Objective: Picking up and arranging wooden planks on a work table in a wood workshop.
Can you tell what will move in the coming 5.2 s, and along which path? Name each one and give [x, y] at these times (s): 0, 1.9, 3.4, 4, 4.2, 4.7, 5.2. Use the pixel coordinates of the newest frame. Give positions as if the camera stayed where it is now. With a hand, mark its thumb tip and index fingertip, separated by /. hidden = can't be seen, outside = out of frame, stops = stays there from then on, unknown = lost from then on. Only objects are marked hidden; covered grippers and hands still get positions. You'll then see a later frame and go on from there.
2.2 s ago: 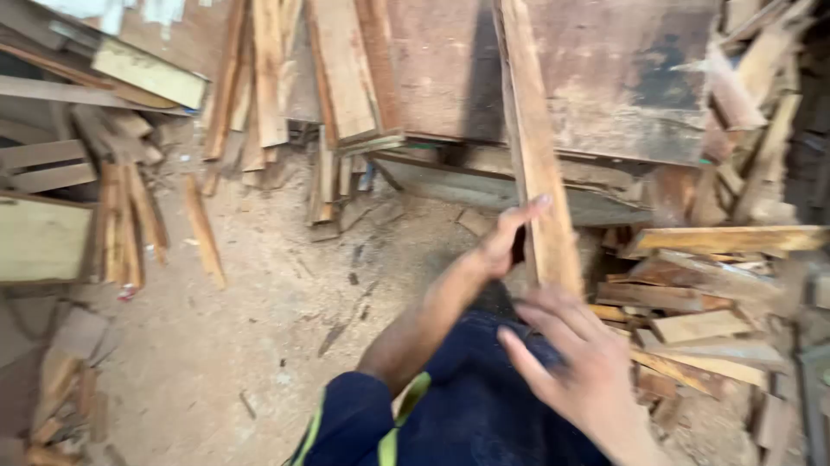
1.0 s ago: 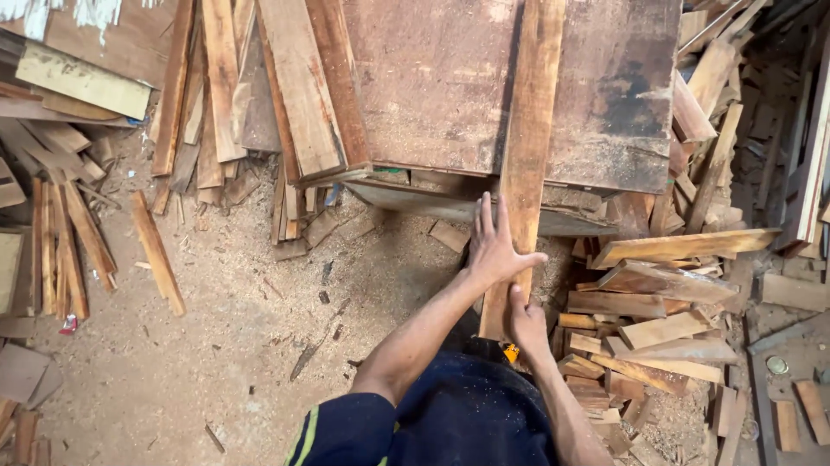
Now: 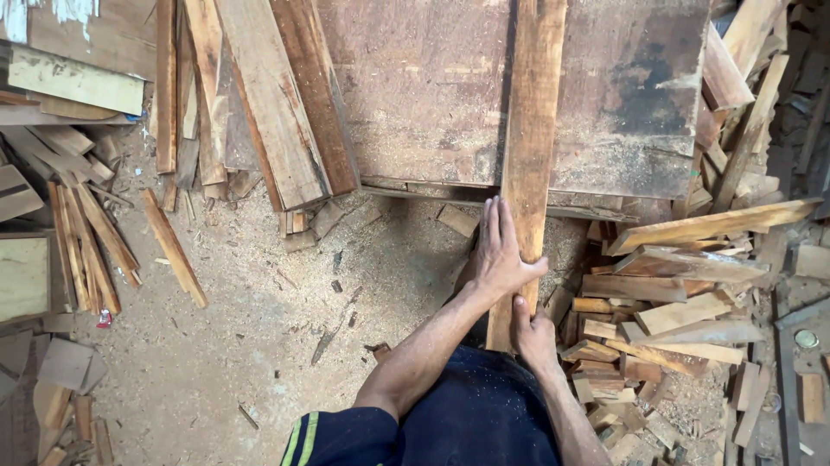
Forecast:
orange-tan plank with dark edge: [529, 149] [733, 333] [533, 155] [529, 148] [523, 152] [598, 268] [715, 369]
left hand: [542, 259]/[499, 200] [658, 289]/[658, 265] [552, 198]/[504, 135] [554, 182]/[503, 119] [549, 185]/[500, 121] [583, 345]/[554, 275] [419, 295]/[413, 270]
right hand: [521, 298]/[524, 313] [736, 441]/[730, 402] [513, 291]/[525, 297] [507, 277]/[515, 284] [502, 277]/[512, 287] [555, 389]/[555, 392] [644, 431]/[636, 450]

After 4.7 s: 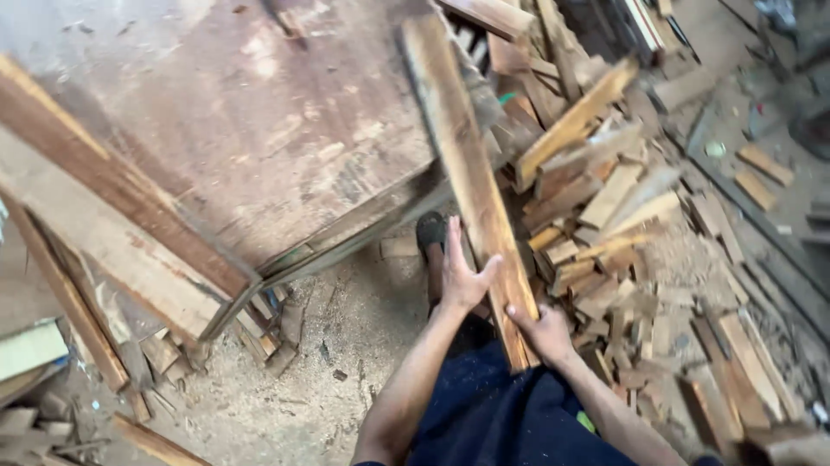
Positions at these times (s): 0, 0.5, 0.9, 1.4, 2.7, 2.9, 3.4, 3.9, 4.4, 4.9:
orange-tan plank with dark edge: [472, 194] [604, 218] [575, 221] stops
pale plank with cracked end: [91, 233] [91, 233] [91, 233] [132, 169] [187, 211] [194, 207] [154, 245] [143, 282] [154, 239] [194, 243]
left hand: [498, 259]/[445, 220] [356, 301]/[338, 283] [223, 274]/[143, 297] [311, 236]/[265, 235] [280, 241]/[304, 226] [288, 242]/[294, 222] [224, 274]/[241, 250] [231, 275]/[245, 272] [240, 251]/[220, 242] [241, 233]/[210, 228]
right hand: [511, 310]/[518, 315] [598, 301]/[606, 321] [584, 262]/[616, 263] [491, 281]/[498, 265] [447, 283]/[446, 265] [441, 283]/[440, 267] [413, 277]/[410, 264] [422, 280]/[419, 267] [425, 270]/[418, 249] [419, 258]/[410, 231]

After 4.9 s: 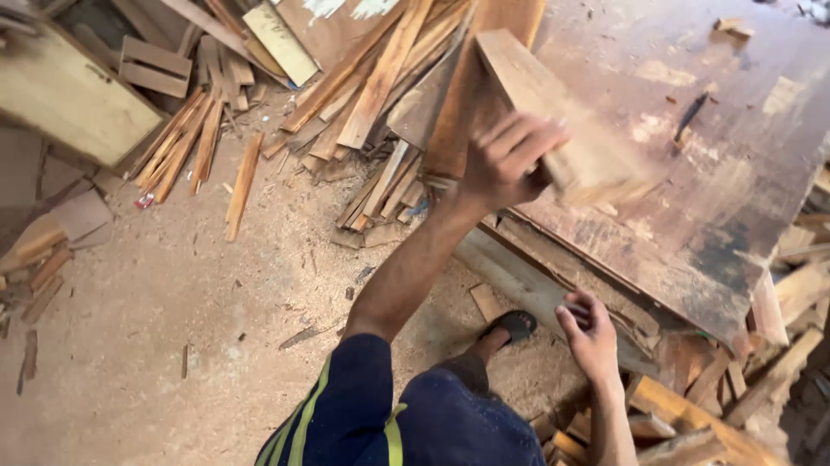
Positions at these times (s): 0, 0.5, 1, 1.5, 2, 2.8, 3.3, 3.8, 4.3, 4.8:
pale plank with cracked end: [558, 116] [641, 181] [627, 282] [639, 240] [642, 231] [642, 225] [631, 238] [661, 359] [698, 288] [633, 262]
left hand: [566, 145]/[563, 123] [651, 95]/[645, 78] [625, 333]/[609, 262] [622, 313]/[615, 247] [624, 299]/[618, 235] [636, 279]/[627, 218] [634, 285]/[623, 220] [663, 303]/[677, 301] [681, 315]/[653, 320] [630, 317]/[607, 251]
right hand: [560, 305]/[574, 286] [576, 362]/[595, 347] [561, 389]/[556, 404] [573, 357]/[562, 377] [577, 341]/[568, 363] [579, 330]/[570, 356] [579, 325]/[565, 350] outside [542, 437]/[548, 441] [554, 379]/[557, 397]

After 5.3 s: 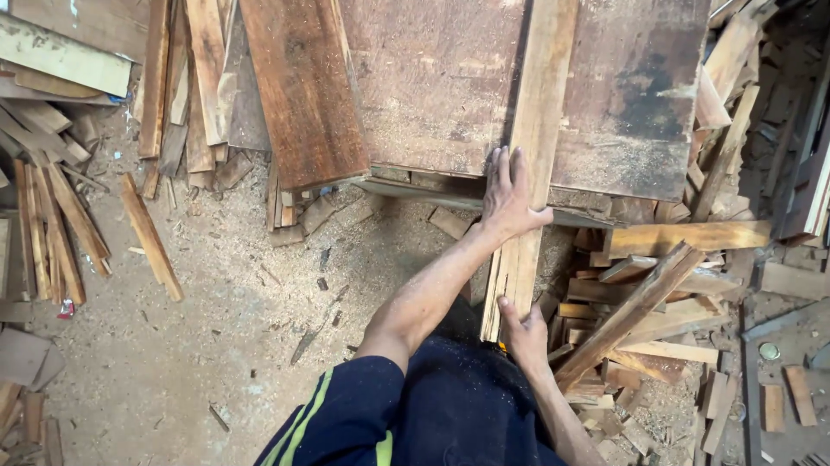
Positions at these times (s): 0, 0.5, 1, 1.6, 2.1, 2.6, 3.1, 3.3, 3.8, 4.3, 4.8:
pale plank with cracked end: [532, 149] [531, 139] [540, 124] [549, 247] [696, 321] [624, 336] stops
reddish-brown board: [302, 78] [302, 78] [302, 78] [302, 78] [302, 78] [289, 47] [421, 206] [444, 234] [534, 238] [547, 207] [534, 212]
left hand: [547, 210]/[513, 144] [547, 191]/[514, 129] [554, 176]/[517, 113] [568, 309]/[529, 241] [362, 182]/[292, 160] [368, 158]/[278, 126] [459, 361]/[395, 318] [468, 353]/[416, 314] [500, 381]/[464, 301] [491, 389]/[485, 325] [479, 393]/[473, 332]
right hand: [503, 299]/[515, 309] [502, 281]/[513, 287] [507, 265]/[514, 279] [518, 369]/[531, 370] [619, 421]/[626, 434] [592, 381]/[605, 382] [477, 322]/[470, 320] [502, 356]/[500, 350] [538, 356]/[538, 354] [556, 334]/[551, 342] [536, 343]/[539, 340]

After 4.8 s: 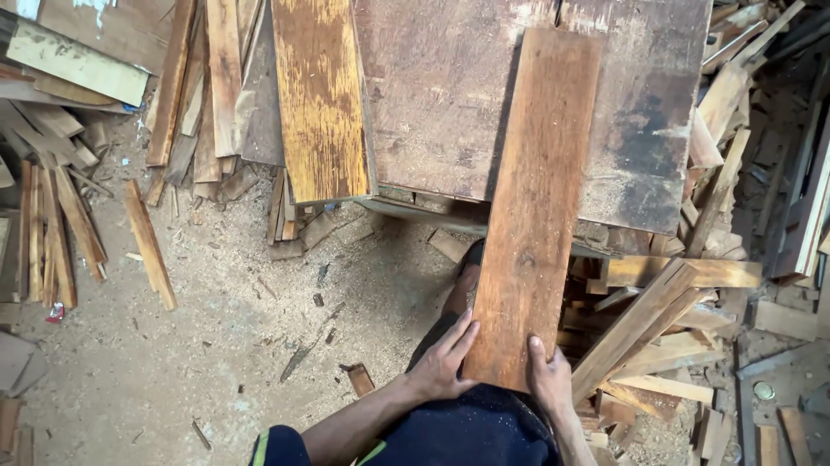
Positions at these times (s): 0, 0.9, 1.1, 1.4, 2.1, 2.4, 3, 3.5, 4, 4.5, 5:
reddish-brown board: [536, 207] [529, 164] [528, 162] [529, 149] [532, 99] [530, 83] [532, 50] [538, 31] outside outside outside
left hand: [479, 384]/[475, 322] [472, 349]/[467, 287] [473, 342]/[465, 279] [472, 324]/[466, 262] [481, 268]/[480, 206] [489, 260]/[486, 196] [490, 213]/[490, 149] [500, 189]/[494, 142] [500, 147]/[498, 103] [500, 139]/[494, 99] [504, 131]/[496, 92]
right hand: [534, 339]/[536, 339] [530, 308]/[535, 314] [528, 303]/[534, 308] [530, 282]/[530, 291] [540, 222]/[538, 253] [539, 268]/[552, 236] [547, 219]/[552, 194] [551, 197]/[556, 168] [553, 155]/[559, 125] [552, 145]/[555, 118] [555, 135]/[557, 108]

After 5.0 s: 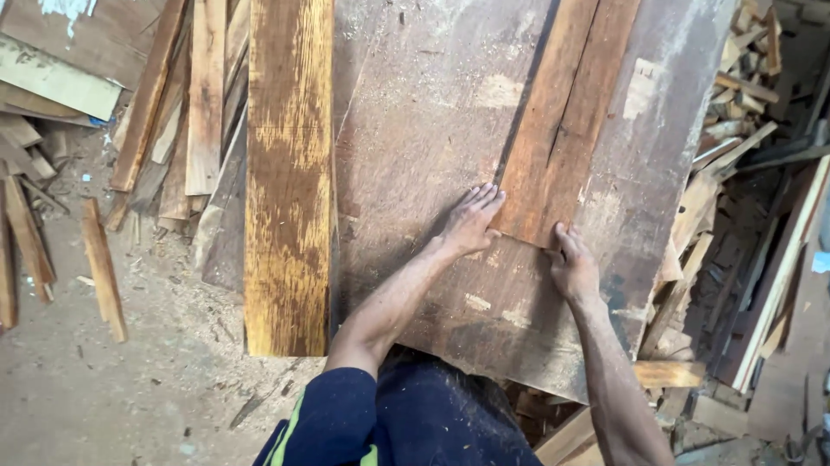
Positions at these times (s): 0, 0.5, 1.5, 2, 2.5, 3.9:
reddish-brown board: [568, 104] [568, 81] [621, 47] [670, 40] [596, 266] [509, 274]
narrow reddish-brown strip: hidden hidden outside [481, 69] [397, 248] [406, 250]
left hand: [501, 234]/[500, 192] [504, 199]/[505, 158] [480, 121]/[464, 88] [423, 216]/[395, 182] [388, 347]/[351, 320] [506, 356]/[489, 296]
right hand: [552, 251]/[559, 224] [557, 215]/[564, 188] [583, 168]/[622, 157] [630, 137]/[621, 137] [543, 388]/[548, 358] [463, 406]/[475, 406]

